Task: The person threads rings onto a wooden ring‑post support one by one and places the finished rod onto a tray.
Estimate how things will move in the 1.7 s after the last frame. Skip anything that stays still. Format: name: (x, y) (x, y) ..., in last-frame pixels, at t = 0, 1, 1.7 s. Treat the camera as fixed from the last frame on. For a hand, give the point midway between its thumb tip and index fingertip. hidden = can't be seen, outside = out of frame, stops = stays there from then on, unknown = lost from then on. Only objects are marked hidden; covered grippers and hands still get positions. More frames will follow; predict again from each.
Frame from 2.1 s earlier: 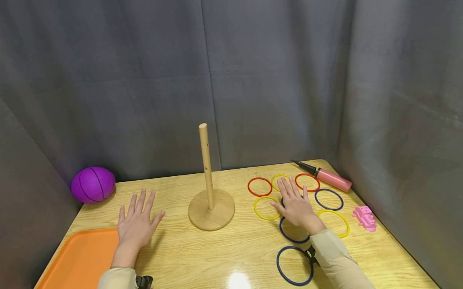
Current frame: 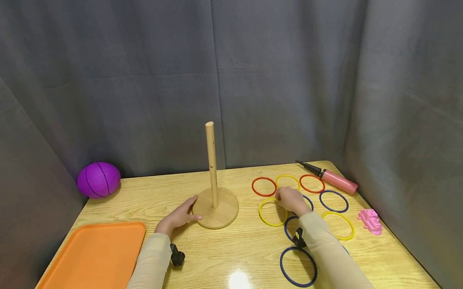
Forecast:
wooden ring post with round base: (214, 189) (217, 194) (220, 202)
yellow plastic ring: (273, 212) (257, 185) (243, 159)
left hand: (203, 202) (205, 207) (207, 214)
right hand: (276, 197) (263, 176) (254, 156)

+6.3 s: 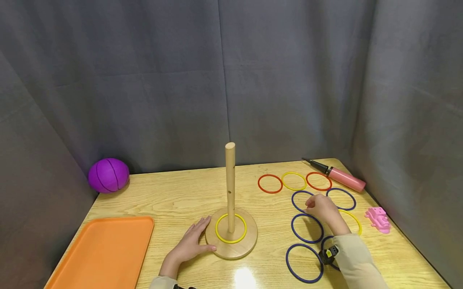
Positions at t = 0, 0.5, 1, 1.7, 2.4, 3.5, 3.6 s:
blue plastic ring: (307, 228) (307, 228) (306, 231) (301, 226) (287, 206) (273, 173) (273, 170)
right hand: (302, 205) (306, 213) (308, 216) (302, 209) (294, 194) (286, 164) (286, 162)

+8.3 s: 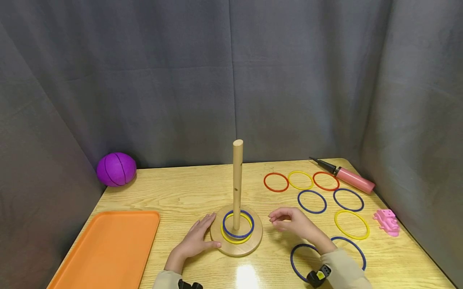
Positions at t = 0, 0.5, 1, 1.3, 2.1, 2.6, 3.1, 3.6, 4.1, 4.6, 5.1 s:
blue plastic ring: (309, 263) (309, 263) (309, 263) (309, 263) (299, 253) (289, 240) (275, 226) (262, 210) (253, 185) (249, 161) (246, 157)
right hand: (270, 216) (286, 226) (297, 237) (300, 239) (296, 233) (292, 222) (282, 209) (272, 194) (268, 175) (268, 157) (266, 156)

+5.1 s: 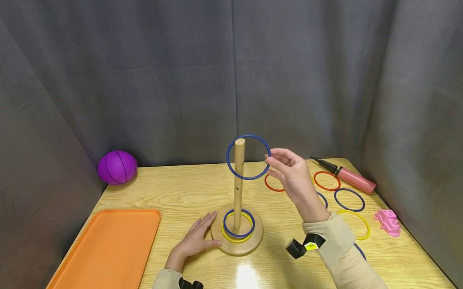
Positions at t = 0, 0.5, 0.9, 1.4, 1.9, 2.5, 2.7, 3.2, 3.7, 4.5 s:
blue plastic ring: (248, 157) (245, 178) (241, 194) (238, 212) (238, 219) (240, 220) stops
right hand: (268, 155) (262, 172) (254, 185) (251, 200) (249, 206) (252, 207) (253, 207) (268, 205) (306, 212) (348, 234)

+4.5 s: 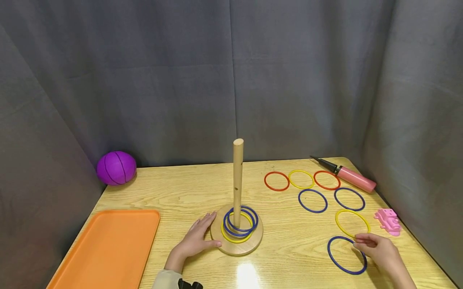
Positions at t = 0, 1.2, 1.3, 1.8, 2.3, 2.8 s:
blue plastic ring: (347, 255) (333, 244) (329, 240) (298, 212) (272, 184) (258, 159)
right hand: (348, 234) (338, 229) (335, 225) (305, 199) (282, 173) (275, 153)

